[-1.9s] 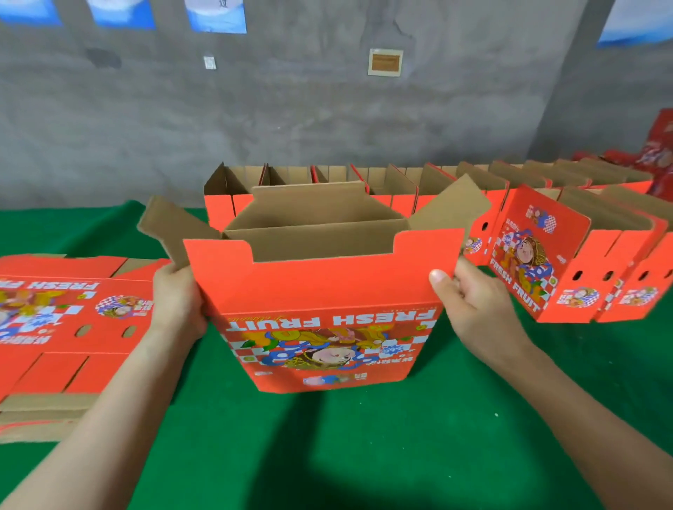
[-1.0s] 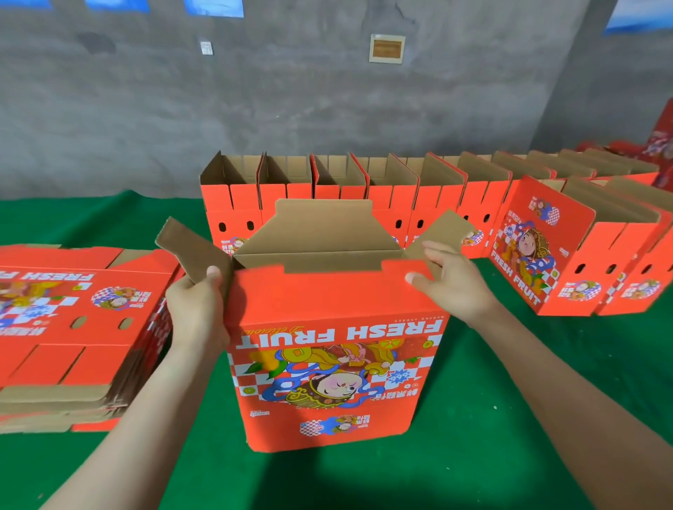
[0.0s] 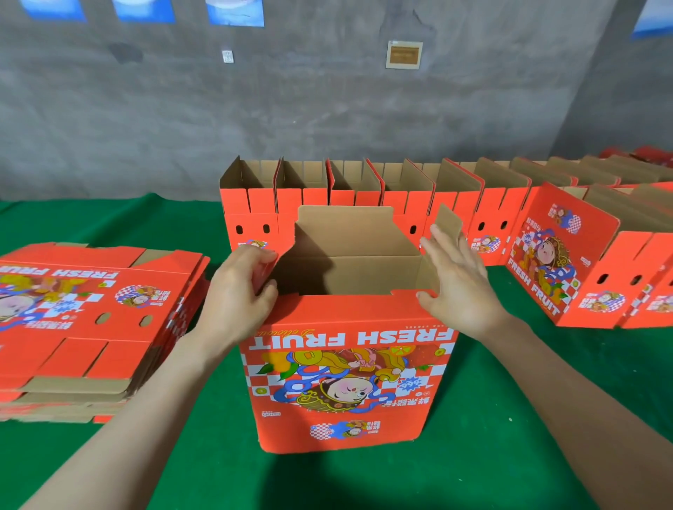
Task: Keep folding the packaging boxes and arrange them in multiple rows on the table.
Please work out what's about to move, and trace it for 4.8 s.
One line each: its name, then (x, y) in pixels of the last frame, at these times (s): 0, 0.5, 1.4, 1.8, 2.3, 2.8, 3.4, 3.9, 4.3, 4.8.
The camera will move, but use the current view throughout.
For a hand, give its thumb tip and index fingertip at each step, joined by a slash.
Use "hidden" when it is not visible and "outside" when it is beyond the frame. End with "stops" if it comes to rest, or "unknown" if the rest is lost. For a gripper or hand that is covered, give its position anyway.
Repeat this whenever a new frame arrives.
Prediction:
red Fresh Fruit cardboard box: (347, 342) (348, 343) (341, 339) (343, 344) (345, 345) (344, 346) (335, 343) (340, 287) (334, 277) (374, 271)
left hand: (268, 280)/(271, 258) (298, 278)/(292, 283) (302, 287)/(310, 238) (278, 269)/(287, 255) (318, 292)/(306, 245) (320, 288)/(310, 247) (285, 271)/(265, 249) (259, 232)/(243, 235) (219, 255)/(228, 253) (273, 288)/(270, 279)
right hand: (419, 289)/(420, 232) (432, 289)/(381, 238) (415, 290)/(406, 290) (422, 265)/(419, 271) (383, 292)/(379, 281) (378, 287)/(384, 282) (425, 293)/(420, 321) (440, 258)/(419, 284) (422, 290)/(432, 249) (407, 344)/(427, 260)

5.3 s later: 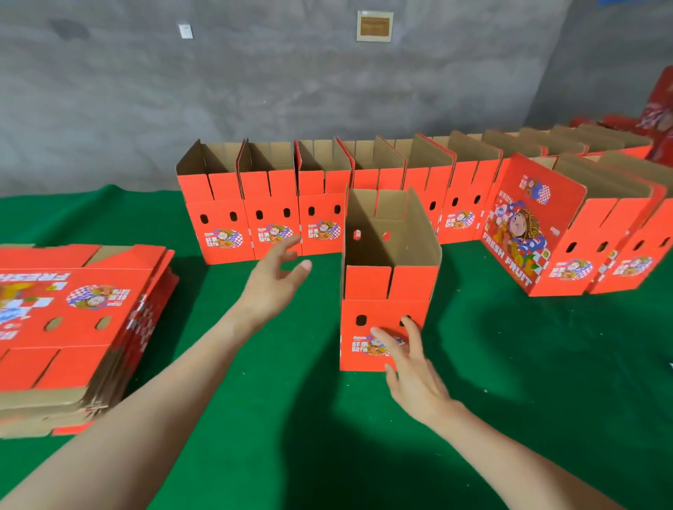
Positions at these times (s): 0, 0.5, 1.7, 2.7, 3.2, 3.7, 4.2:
red Fresh Fruit cardboard box: (386, 282) (398, 275) (494, 232) stops
red Fresh Fruit cardboard box: (58, 313) (58, 313) (58, 313) (58, 313) outside outside outside
left hand: (307, 261)/(303, 232) (374, 240)/(380, 243) (378, 331)/(375, 327) (338, 320)/(324, 292) (91, 329)/(69, 317) (149, 342)/(121, 319) (110, 325)/(72, 300)
right hand: (392, 365)/(372, 326) (401, 351)/(379, 309) (481, 307)/(490, 285) (384, 274)/(378, 269) (307, 301)/(303, 301) (231, 344)/(235, 334) (254, 281)/(249, 295)

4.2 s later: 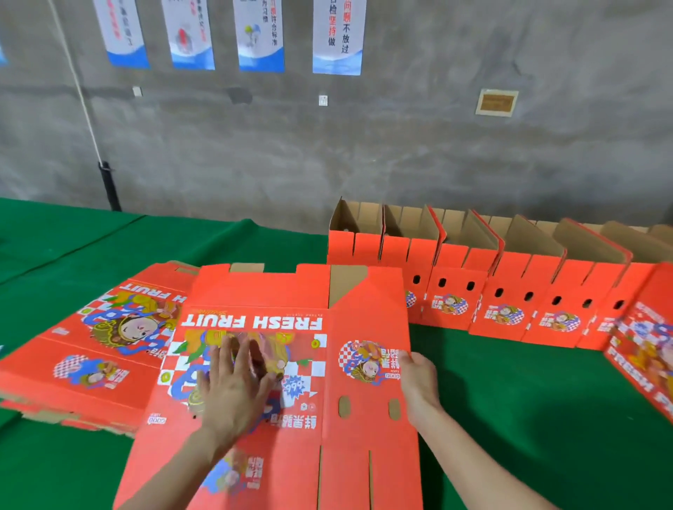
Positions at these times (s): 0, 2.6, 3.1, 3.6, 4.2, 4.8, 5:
red Fresh Fruit cardboard box: (279, 379) (535, 460) (539, 442) (582, 448) (540, 449) (534, 450) (545, 454)
right hand: (401, 355)/(393, 368) outside outside outside (625, 402)/(650, 362) (619, 396)/(623, 349) (636, 406)/(599, 337)

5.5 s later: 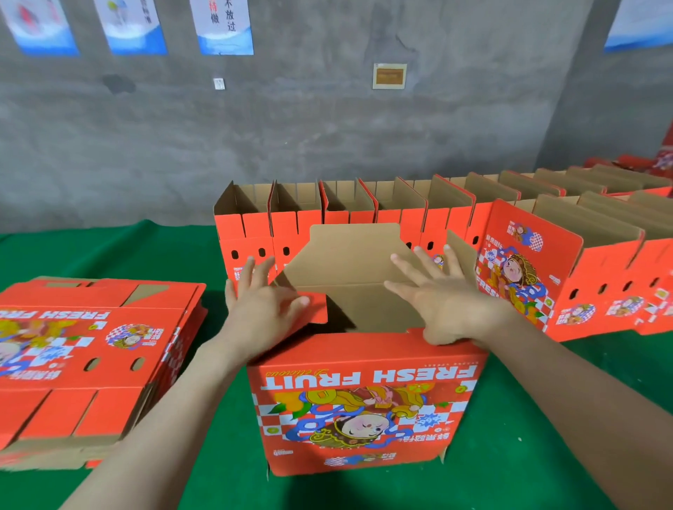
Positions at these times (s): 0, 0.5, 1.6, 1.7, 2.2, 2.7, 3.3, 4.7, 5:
red Fresh Fruit cardboard box: (363, 368) (363, 369) (360, 381) (361, 382) (362, 383) (363, 380) (348, 378) (387, 327) (398, 324)
left hand: (309, 300)/(310, 289) (311, 303)/(305, 257) (323, 313)/(314, 294) (323, 313)/(317, 284) (326, 325)/(312, 287) (316, 287)/(309, 261) (280, 298)/(269, 289) (340, 309)/(326, 282) (381, 283)/(354, 276)
right hand: (439, 317)/(385, 271) (453, 295)/(434, 257) (433, 293)/(429, 295) (411, 296)/(403, 270) (399, 319)/(393, 279) (400, 296)/(397, 279) (442, 348)/(425, 369) (410, 422)/(402, 391) (397, 410)/(402, 374)

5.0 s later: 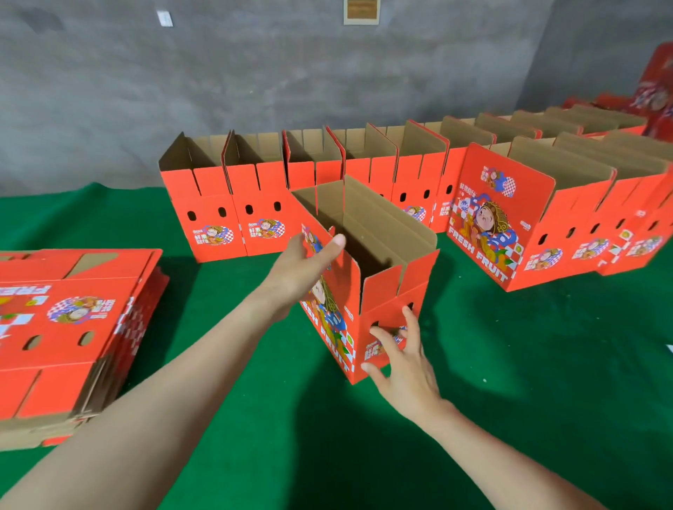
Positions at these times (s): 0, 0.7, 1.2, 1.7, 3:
red Fresh Fruit cardboard box: (363, 279) (427, 245) (474, 234) (486, 223) (486, 223)
red Fresh Fruit cardboard box: (53, 328) (53, 328) (53, 328) (53, 328) outside
left hand: (339, 235)/(313, 230) (430, 233)/(433, 223) (437, 214)/(435, 218) (363, 227)/(361, 236) (93, 360)/(79, 333)
right hand: (365, 364)/(370, 328) (444, 302)/(456, 293) (482, 263)/(497, 257) (459, 243)/(469, 236) (161, 339)/(162, 349)

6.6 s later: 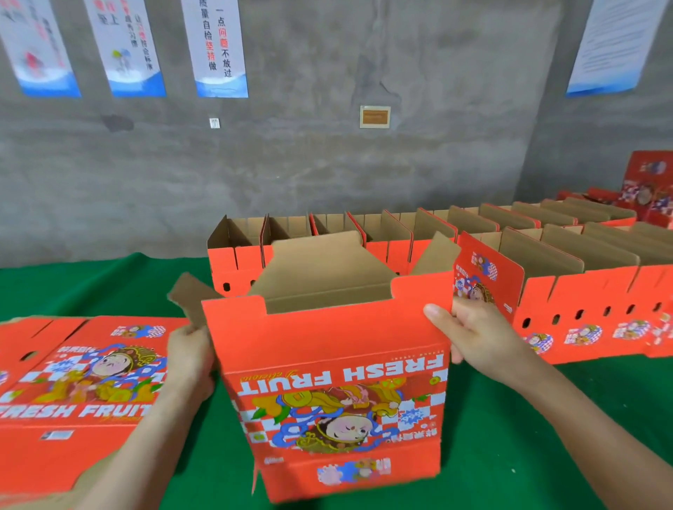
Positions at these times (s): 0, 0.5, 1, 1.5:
red Fresh Fruit cardboard box: (339, 373) (356, 399) stops
left hand: (224, 325)/(225, 330) (217, 341)/(229, 347) (243, 349)/(255, 348) (289, 365)/(296, 314)
right hand: (430, 308)/(448, 337) (431, 324)/(440, 354) (427, 350)/(439, 319) (419, 354)/(424, 314)

